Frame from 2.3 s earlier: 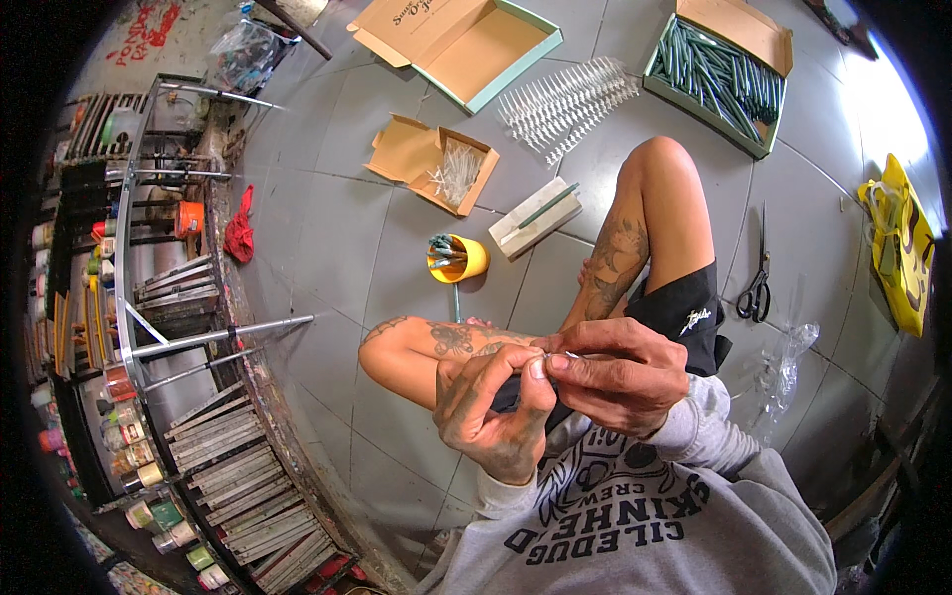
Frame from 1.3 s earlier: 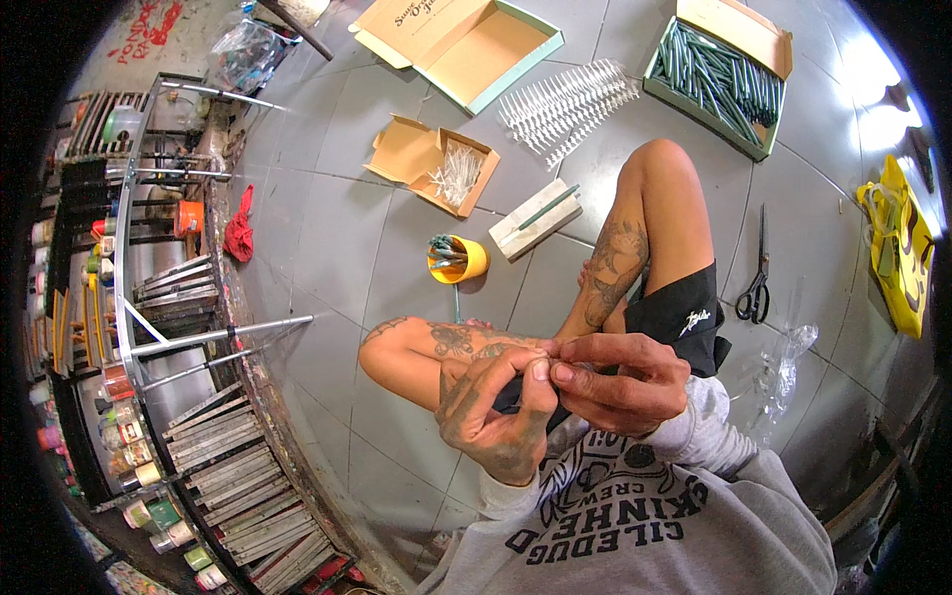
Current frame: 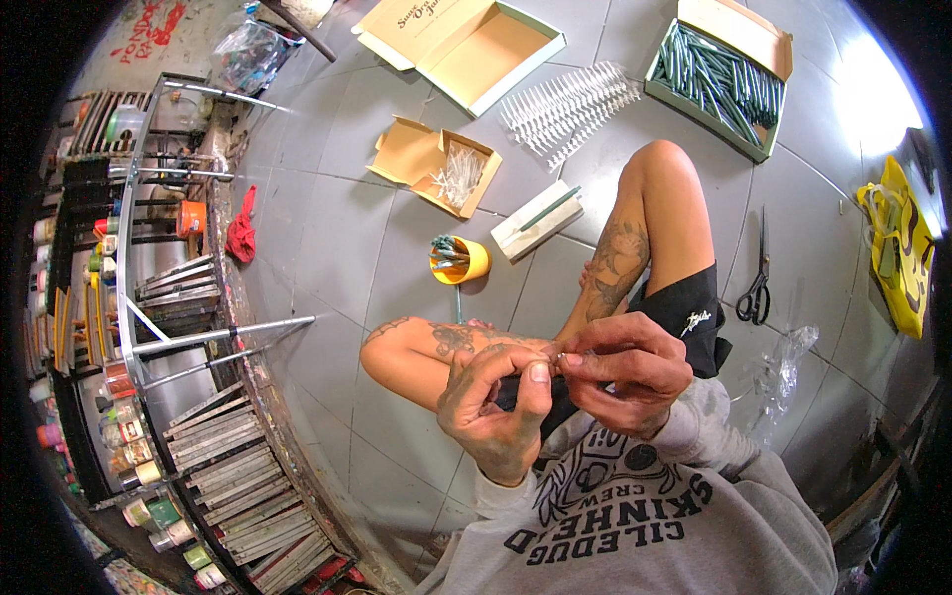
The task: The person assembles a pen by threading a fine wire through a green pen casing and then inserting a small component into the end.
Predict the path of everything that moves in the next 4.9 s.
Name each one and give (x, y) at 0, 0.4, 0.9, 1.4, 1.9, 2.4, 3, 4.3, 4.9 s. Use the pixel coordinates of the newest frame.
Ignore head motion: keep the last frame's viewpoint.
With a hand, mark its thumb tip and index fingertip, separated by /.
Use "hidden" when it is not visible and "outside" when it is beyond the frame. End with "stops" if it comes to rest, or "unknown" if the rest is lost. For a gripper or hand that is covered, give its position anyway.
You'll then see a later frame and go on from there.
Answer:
small clear plastic sleeve: (556, 361) (543, 360) (527, 370) (567, 352) (568, 352) (571, 328) (549, 371) (596, 338) (558, 345)
left hand: (541, 364)/(534, 359) (528, 359)/(521, 354) (510, 352)/(533, 336) (550, 351)/(540, 346) (555, 358)/(553, 352) (515, 354)/(534, 342) (526, 358)/(528, 346) (567, 362)/(562, 345) (528, 354)/(513, 340)
right hand: (567, 371)/(569, 356) (565, 372)/(563, 352) (559, 369)/(554, 344) (594, 335)/(569, 327) (585, 348)/(571, 336) (586, 345)/(577, 306) (562, 374)/(563, 359) (587, 347)/(579, 351) (627, 305)/(560, 327)

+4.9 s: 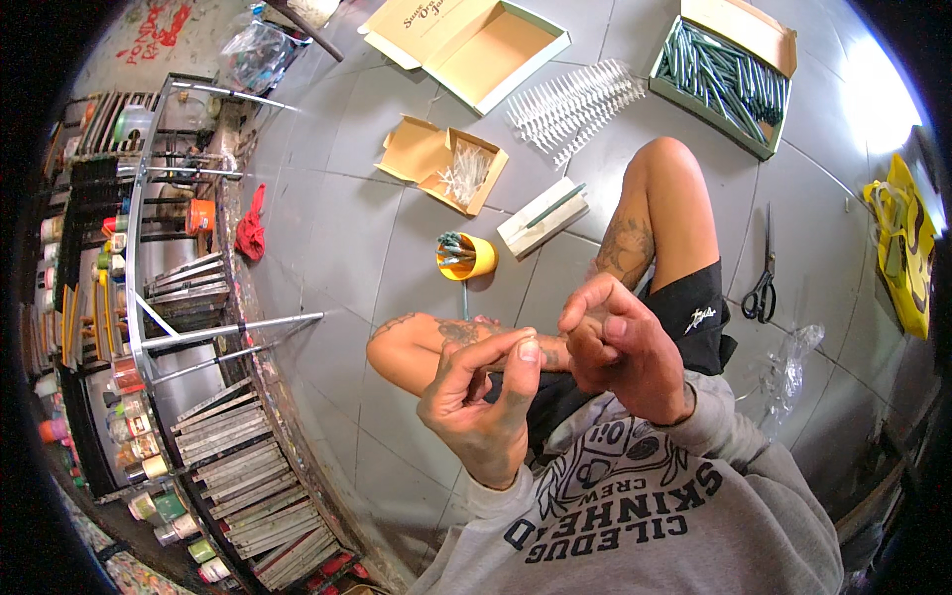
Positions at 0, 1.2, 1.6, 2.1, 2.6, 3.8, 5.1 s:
small clear plastic sleeve: (558, 338) (542, 355) (546, 353) (552, 352) (546, 357) (521, 362) (513, 360)
left hand: (528, 346)/(514, 333) (532, 352)/(524, 332) (538, 355)/(527, 340) (548, 356)/(541, 344) (534, 354)/(530, 342) (492, 343)/(487, 330) (489, 355)/(497, 349)
right hand: (626, 298)/(560, 320) (558, 355)/(547, 350) (561, 356)/(556, 348) (562, 357)/(561, 349) (564, 355)/(551, 353) (561, 372)/(549, 344) (523, 370)/(537, 356)

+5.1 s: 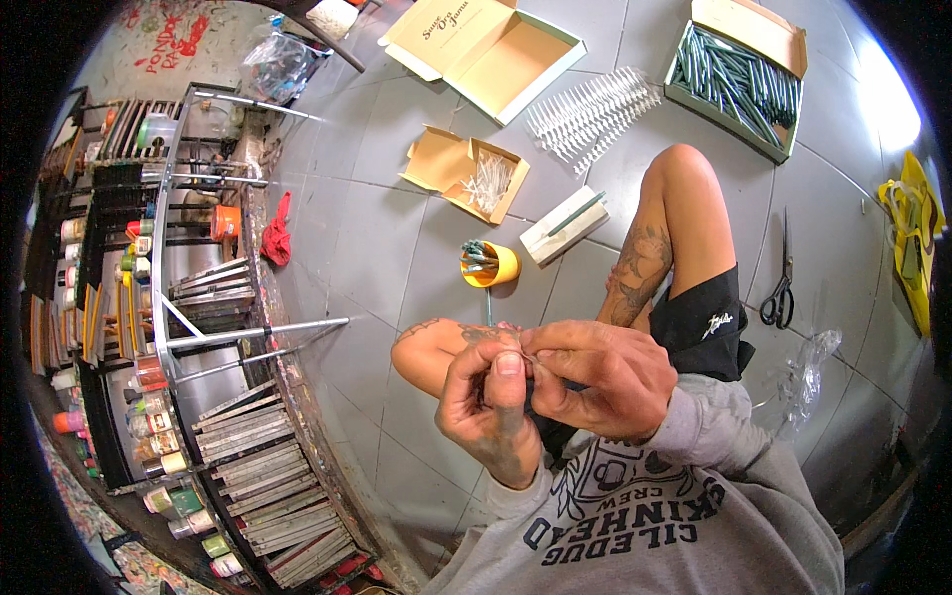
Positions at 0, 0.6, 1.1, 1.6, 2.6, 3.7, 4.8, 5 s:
small clear plastic sleeve: (528, 361) (534, 360) (534, 360) (535, 362) (529, 363) (550, 363) (552, 203) (554, 195)
left hand: (505, 357)/(514, 351) (521, 355)/(506, 347) (516, 357)/(511, 348) (517, 359)/(510, 349) (516, 361)/(507, 355) (514, 360)/(513, 347) (545, 204)/(538, 196) (547, 201)/(540, 193)
right hand: (538, 371)/(551, 357) (542, 381)/(561, 360) (544, 384)/(556, 360) (552, 397)/(554, 367) (563, 405)/(548, 371) (590, 363)/(594, 346) (568, 195)/(564, 211) (568, 186)/(560, 194)

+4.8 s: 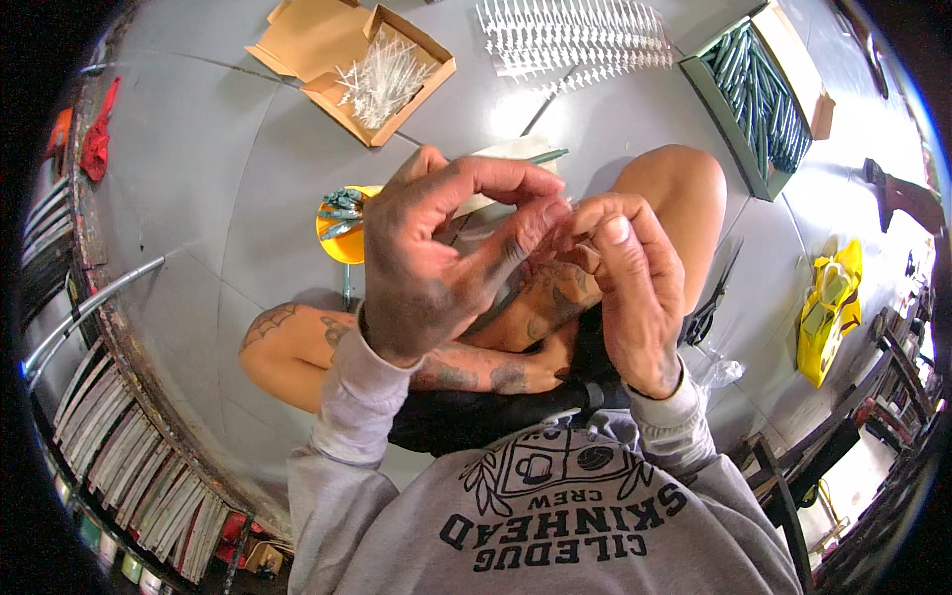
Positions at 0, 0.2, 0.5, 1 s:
small clear plastic sleeve: (567, 213) (562, 186) (556, 185) (548, 173)
left hand: (557, 215)/(540, 185) (545, 191)/(530, 165) (539, 211)/(531, 176) (544, 202)/(552, 194)
right hand: (609, 218)/(576, 229) (602, 186)/(570, 185) (568, 195)/(553, 192) (561, 202)/(562, 186)

